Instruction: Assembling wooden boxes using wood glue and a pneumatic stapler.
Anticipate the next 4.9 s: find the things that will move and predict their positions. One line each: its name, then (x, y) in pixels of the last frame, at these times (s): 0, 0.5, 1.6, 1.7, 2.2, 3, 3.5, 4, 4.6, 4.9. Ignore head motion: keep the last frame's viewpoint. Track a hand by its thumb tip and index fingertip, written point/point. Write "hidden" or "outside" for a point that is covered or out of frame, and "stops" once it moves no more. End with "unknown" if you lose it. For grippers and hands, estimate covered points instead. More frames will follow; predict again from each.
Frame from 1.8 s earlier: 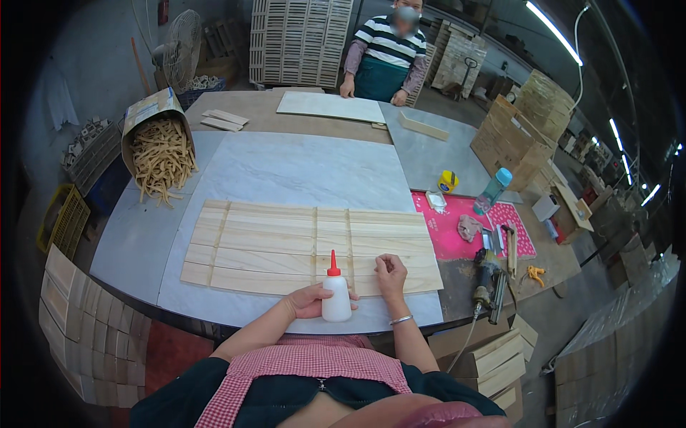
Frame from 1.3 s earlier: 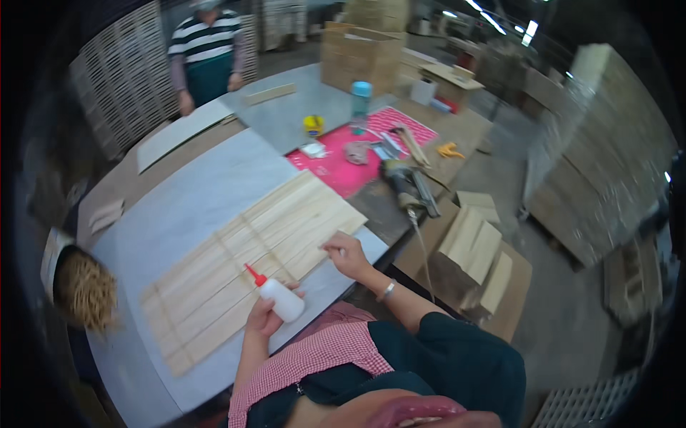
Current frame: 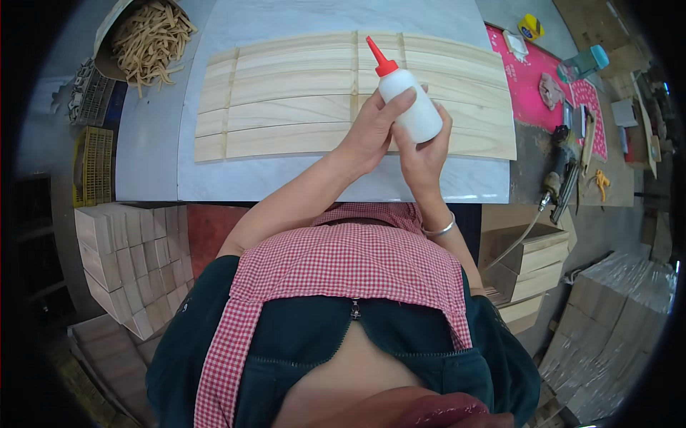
white glue bottle with red nozzle: (407, 103) (494, 81) (438, 50) (437, 48) (439, 60) (454, 163) (411, 54) (394, 45) (407, 144) (412, 152)
left hand: (411, 96)/(416, 87) (349, 103)/(342, 76) (324, 77)/(308, 53) unknown
right hand: (396, 128)/(423, 102) (487, 82)/(513, 78) (446, 41)/(458, 53) (443, 40)/(456, 53) (446, 50)/(458, 62) (463, 154)/(473, 157) (415, 50)/(427, 59) (397, 37)/(413, 48) (412, 136)/(426, 138) (416, 143)/(426, 142)

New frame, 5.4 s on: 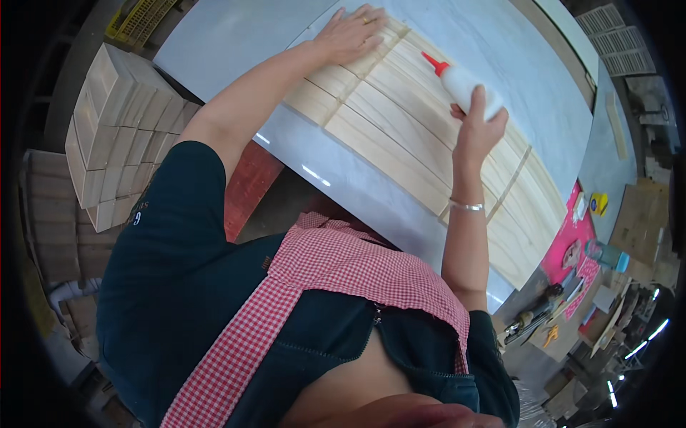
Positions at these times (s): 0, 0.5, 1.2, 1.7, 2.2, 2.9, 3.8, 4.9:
white glue bottle with red nozzle: (467, 90) (445, 57) (414, 96) (394, 121) (388, 138) (576, 234) (576, 228) (576, 228)
grooved wooden strip: (448, 209) (448, 209) (448, 209) (448, 209) (448, 209) (448, 209) (474, 169) (502, 174)
grooved wooden strip: (454, 189) (454, 189) (454, 189) (454, 189) (454, 189) (454, 189) (492, 149) (487, 161)
grooved wooden strip: (482, 178) (482, 178) (482, 178) (482, 178) (482, 178) (482, 178) (511, 135) (499, 137)
grooved wooden strip: (493, 163) (493, 163) (493, 163) (493, 163) (493, 163) (493, 163) (528, 125) hidden
grooved wooden strip: (507, 144) (507, 144) (507, 144) (507, 144) (507, 144) (507, 144) (528, 104) hidden
left hand: (379, 43)/(385, 21) (378, 41)/(386, 24) (352, 66)/(360, 45) (355, 64)/(365, 53) (336, 59)/(350, 43) (333, 124)/(359, 88) (371, 106)/(394, 85) (409, 126)/(428, 111)
right hand: (481, 90)/(482, 99) (449, 50)/(460, 66) (417, 90)/(434, 99) (393, 118)/(415, 122) (398, 141)/(408, 136) (570, 237)/(575, 247) (508, 232)/(524, 220) (512, 233)/(515, 225)

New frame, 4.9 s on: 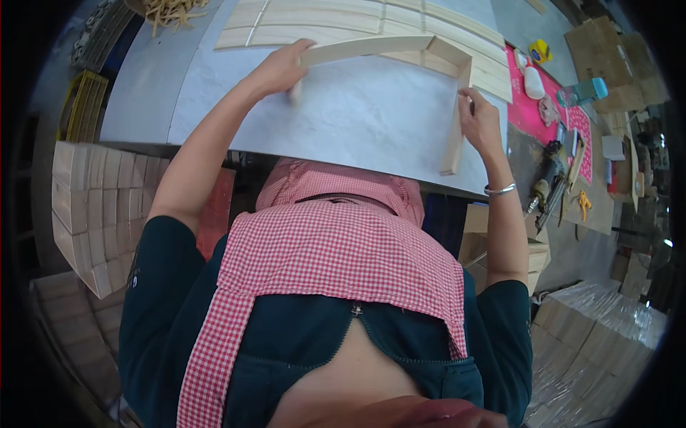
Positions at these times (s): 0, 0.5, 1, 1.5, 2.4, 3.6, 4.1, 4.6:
pneumatic stapler: (549, 177) (549, 177) (549, 177) (549, 177) (549, 177) (516, 174) (434, 149) (431, 148)
grooved wooden strip: (402, 51) (365, 99) (362, 97) (361, 94) (384, 94) (415, 82) (406, 78) (405, 77)
left hand: (300, 65)/(311, 47) (335, 74)/(335, 66) (332, 97)/(334, 69) (325, 124)/(332, 66) (322, 113)/(329, 69) (378, 104)/(364, 60) (377, 104)/(360, 65) (375, 104)/(361, 65)
right hand: (462, 106)/(461, 100) (394, 114)/(404, 105) (393, 121)/(404, 117) (339, 119)/(357, 105) (322, 125)/(317, 113) (498, 180)/(503, 179) (413, 170)/(427, 157) (408, 167)/(424, 159)

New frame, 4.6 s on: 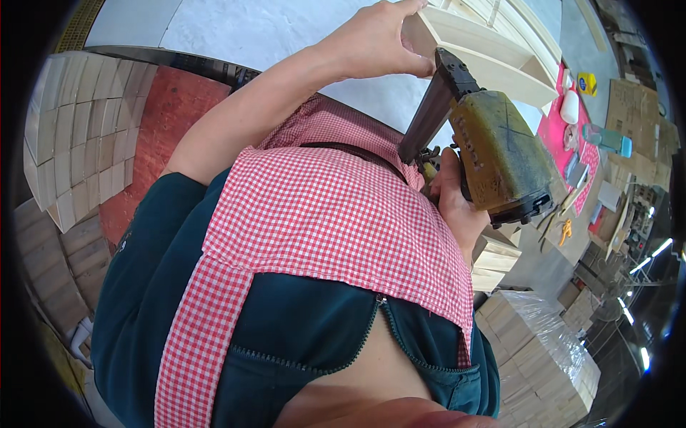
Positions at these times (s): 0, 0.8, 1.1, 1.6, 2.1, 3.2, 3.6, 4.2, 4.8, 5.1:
white glue bottle with red nozzle: (570, 106) (570, 106) (570, 106) (570, 106) (570, 106) (574, 104) (623, 136) (452, 53) (426, 45) (432, 29)
pneumatic stapler: (482, 142) (473, 142) (474, 141) (472, 139) (544, 197) (543, 186) stops
grooved wooden strip: (480, 56) (479, 38) (480, 38) (477, 32) (441, 57) (422, 49) stops
left hand: (433, 66)/(426, 17) (437, 51)/(414, 17) (436, 50)/(414, 21) (435, 47)/(412, 19) (370, 49)/(379, 7) (216, 27)/(221, 18) outside (344, 49)/(346, 25) stops
right hand: (448, 150)/(461, 144) (427, 164)/(455, 149) (426, 163)/(457, 150) (430, 160)/(457, 150) (534, 194)/(538, 193) (562, 105)/(570, 120) (616, 130)/(615, 152) (451, 65)/(488, 44) (427, 53)/(461, 35) (430, 36)/(465, 25)

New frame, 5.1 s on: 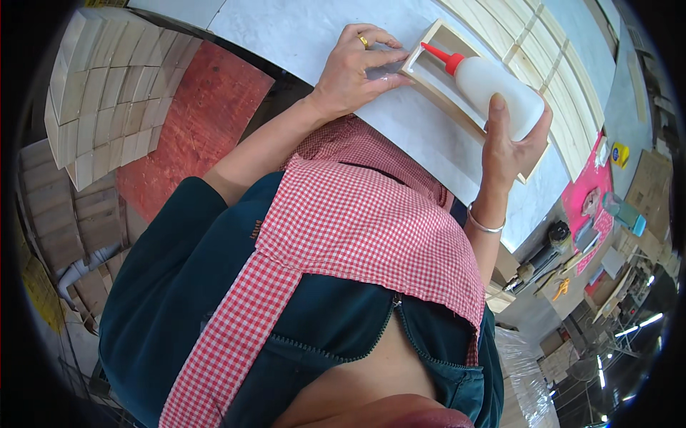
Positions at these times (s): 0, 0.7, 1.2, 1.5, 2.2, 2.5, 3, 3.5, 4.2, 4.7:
white glue bottle with red nozzle: (494, 93) (521, 91) (556, 151) (564, 173) (568, 207) (559, 226) (525, 185) (481, 127) (535, 205) (548, 236)
left hand: (404, 80)/(408, 59) (401, 82)/(407, 59) (396, 78)/(403, 56) (393, 77)/(400, 54) (390, 74)/(395, 51) (391, 73)/(396, 50) (399, 74)/(405, 52) (401, 78)/(407, 55) (396, 74)/(402, 52) (392, 73)/(396, 50)
right hand: (489, 95)/(525, 89) (522, 92)/(546, 98) (554, 149)/(568, 156) (561, 169)/(572, 177) (567, 203)/(573, 209) (558, 222)/(565, 227) (535, 187)/(546, 181) (486, 125)/(511, 123) (542, 200)/(548, 200) (553, 234)/(557, 234)

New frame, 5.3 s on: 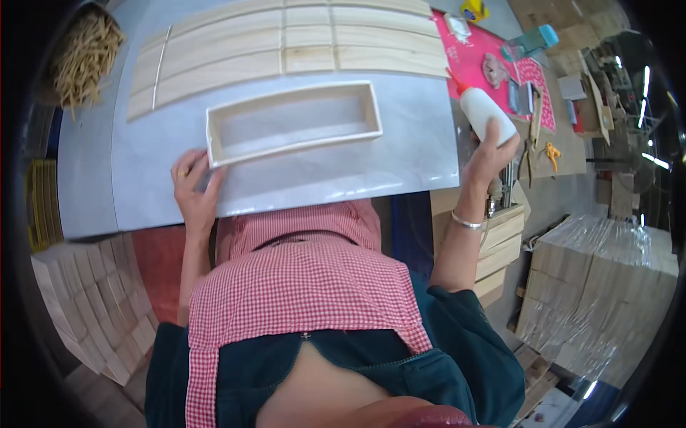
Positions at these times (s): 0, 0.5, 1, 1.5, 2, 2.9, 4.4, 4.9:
white glue bottle with red nozzle: (485, 113) (478, 53) (475, 55) stops
thin rectangular wooden panel: hidden hidden hidden hidden (508, 224) (311, 121) (276, 119) (276, 122)
left hand: (220, 172)/(210, 155) (213, 180)/(204, 160) (196, 170)/(186, 156) (200, 170)/(192, 152) (203, 174)/(199, 155) (223, 130)/(235, 116) (217, 162)/(211, 152) (217, 162)/(211, 153)
right hand: (488, 116)/(498, 121) (470, 60)/(484, 66) (523, 162)/(521, 173) (491, 212)/(490, 229) (510, 226)/(508, 233) (377, 109)/(392, 86) (349, 125)/(336, 80) (350, 123)/(332, 82)

